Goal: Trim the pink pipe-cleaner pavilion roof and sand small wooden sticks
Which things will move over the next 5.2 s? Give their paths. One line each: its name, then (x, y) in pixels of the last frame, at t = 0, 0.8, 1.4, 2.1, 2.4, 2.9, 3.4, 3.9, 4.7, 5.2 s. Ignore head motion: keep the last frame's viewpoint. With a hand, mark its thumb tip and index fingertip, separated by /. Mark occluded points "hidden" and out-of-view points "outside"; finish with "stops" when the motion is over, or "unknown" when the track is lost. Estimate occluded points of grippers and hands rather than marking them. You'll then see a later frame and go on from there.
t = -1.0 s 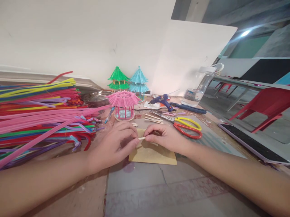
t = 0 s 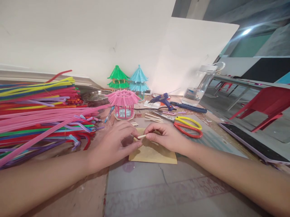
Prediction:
small wooden stick: (144, 136) (144, 136) (144, 132) (143, 133) (143, 134) (149, 134) (146, 137) (151, 133) (149, 137) (151, 132)
left hand: (140, 142)/(137, 142) (140, 140)/(137, 142) (138, 134)/(137, 136) (138, 135)/(135, 137) (138, 135)/(134, 140) (139, 139)/(137, 147) (140, 139)/(137, 146) (142, 144)/(141, 141) (139, 147)/(141, 137) (138, 147)/(141, 137)
right hand: (145, 136)/(146, 138) (145, 136)/(145, 138) (145, 133)/(147, 132) (145, 134)/(146, 137) (145, 134)/(147, 137) (144, 134)/(149, 135) (144, 137)/(147, 138) (149, 128)/(147, 137) (144, 136)/(149, 146) (147, 130)/(149, 141)

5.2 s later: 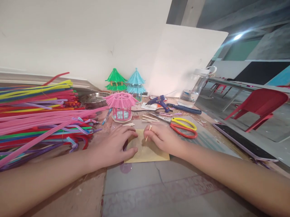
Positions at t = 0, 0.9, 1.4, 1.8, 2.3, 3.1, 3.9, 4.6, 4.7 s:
yellow sandpaper sheet: (147, 149) (148, 148) (145, 149) (145, 149) (145, 149) (145, 149) (150, 143) stops
small wooden stick: (148, 133) (147, 127) (142, 134) (140, 138) (141, 124) (128, 125) stops
left hand: (136, 148)/(138, 138) (136, 148)/(138, 138) (136, 138)/(138, 140) (137, 140)/(137, 141) (127, 132)/(132, 128) (120, 129)/(119, 132) (120, 128)/(122, 130) stops
right hand: (144, 131)/(147, 142) (144, 127)/(146, 128) (142, 135)/(143, 136) (141, 138)/(141, 141) (148, 125)/(143, 126) (146, 129)/(141, 128) (154, 124)/(147, 119) (155, 121)/(151, 123) (153, 121)/(150, 124)

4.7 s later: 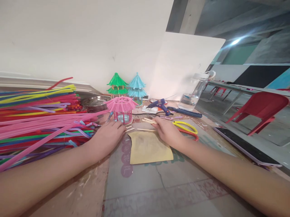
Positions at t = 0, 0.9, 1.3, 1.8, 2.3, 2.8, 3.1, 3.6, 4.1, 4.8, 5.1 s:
yellow sandpaper sheet: (149, 148) (154, 141) (150, 155) (145, 162) (148, 162) stops
small wooden stick: (149, 122) (150, 124) (146, 125) (143, 132) (141, 139) (142, 137) (140, 137) (141, 151) (150, 136) (146, 143) (142, 148)
small wooden stick: (150, 120) (152, 122) (149, 124) (147, 130) (144, 137) (147, 125) stops
small wooden stick: hidden hidden (151, 124) (150, 130) (147, 137) (144, 134) hidden hidden hidden hidden hidden
left hand: (122, 132)/(123, 133) (121, 132)/(123, 133) (134, 143)/(139, 140) (136, 143)/(135, 145) (135, 140)/(133, 141) (130, 131)/(128, 138) (130, 132)/(128, 140) (131, 138)/(129, 144) (129, 137)/(129, 140) (130, 161)/(137, 151) (131, 160)/(135, 151)
right hand: (154, 125)/(151, 127) (155, 126)/(154, 128) (147, 129)/(146, 138) (148, 133)/(150, 143) (143, 139)/(145, 146) (148, 131)/(143, 125) (144, 145)/(133, 134) (138, 155)/(131, 150) (146, 136)/(142, 141) (141, 141)/(145, 148) (137, 145)/(141, 153)

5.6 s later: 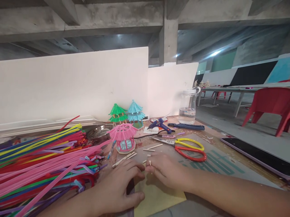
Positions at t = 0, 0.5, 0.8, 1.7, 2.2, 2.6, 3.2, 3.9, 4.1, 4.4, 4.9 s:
yellow sandpaper sheet: (156, 196) (155, 195) (156, 197) (156, 199) (156, 192) (157, 191) (156, 192) (156, 192) (156, 192) (156, 192) (154, 190)
small wooden stick: (150, 166) (150, 184) (152, 175) (151, 177) (151, 165) (152, 163) (151, 167) (149, 171) (149, 170) (149, 163) (151, 183)
left hand: (138, 196)/(144, 182) (140, 195)/(143, 184) (138, 196)/(144, 183) (139, 195)/(145, 183) (137, 195)/(145, 182) (137, 193)/(144, 181) (144, 176)/(146, 176) (145, 182)/(144, 188) (144, 179)/(144, 187) (142, 179)/(142, 185) (142, 193)/(147, 179)
right hand: (146, 169)/(150, 178) (144, 181)/(148, 190) (145, 174)/(150, 182) (144, 176)/(150, 185) (144, 168)/(150, 178) (146, 162)/(152, 171) (146, 170)/(148, 170) (144, 175)/(148, 173) (144, 173)/(148, 172) (148, 158)/(148, 164) (145, 179)/(152, 194)

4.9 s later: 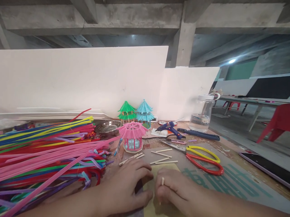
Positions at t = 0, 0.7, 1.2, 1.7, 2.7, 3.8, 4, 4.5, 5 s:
yellow sandpaper sheet: (162, 194) (168, 189) stops
small wooden stick: (162, 187) (161, 152) (161, 152) (161, 152) hidden hidden hidden hidden hidden
small wooden stick: (161, 154) (161, 154) (161, 154) (160, 159) (176, 149) (173, 152) (174, 153) (171, 154) (167, 157)
small wooden stick: (166, 162) (166, 162) (166, 162) (160, 161) (172, 166) (165, 166) (161, 162) (157, 162) (156, 157)
left hand: (148, 196)/(154, 182) (149, 190)/(153, 178) (149, 188)/(154, 177) (149, 187)/(154, 177) (149, 185)/(154, 175) (149, 186)/(155, 177) (150, 185)/(156, 179) (151, 187)/(158, 186) (150, 187)/(157, 170)
right hand: (156, 181)/(161, 199) (165, 149)/(163, 152) (164, 152)/(161, 152) (162, 158)/(161, 153) (167, 146)/(168, 148) (166, 146)/(168, 151) (167, 146)/(168, 149) (165, 150)/(166, 155) (162, 158)/(159, 162)

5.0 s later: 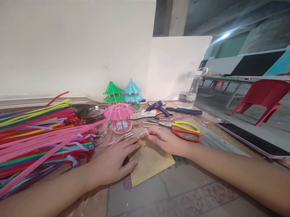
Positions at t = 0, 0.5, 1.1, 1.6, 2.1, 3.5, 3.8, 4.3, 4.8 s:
small wooden stick: (148, 133) (148, 133) (153, 127) (148, 147) (148, 142) (146, 144) (145, 142) (141, 147) (141, 147)
left hand: (136, 161)/(143, 146) (136, 158)/(141, 151) (137, 161)/(141, 152) (137, 162)/(143, 153) (137, 162)/(142, 152) (134, 161)/(143, 152) (138, 156)/(142, 150) (137, 150)/(137, 153) (131, 145)/(135, 147)
right hand: (147, 136)/(145, 139) (148, 135)/(149, 138) (150, 125)/(154, 129) (144, 146)/(148, 152) (144, 142)/(148, 148) (145, 145)/(147, 153) (145, 144)/(146, 144) (143, 146)/(144, 150) (142, 147)/(143, 151)

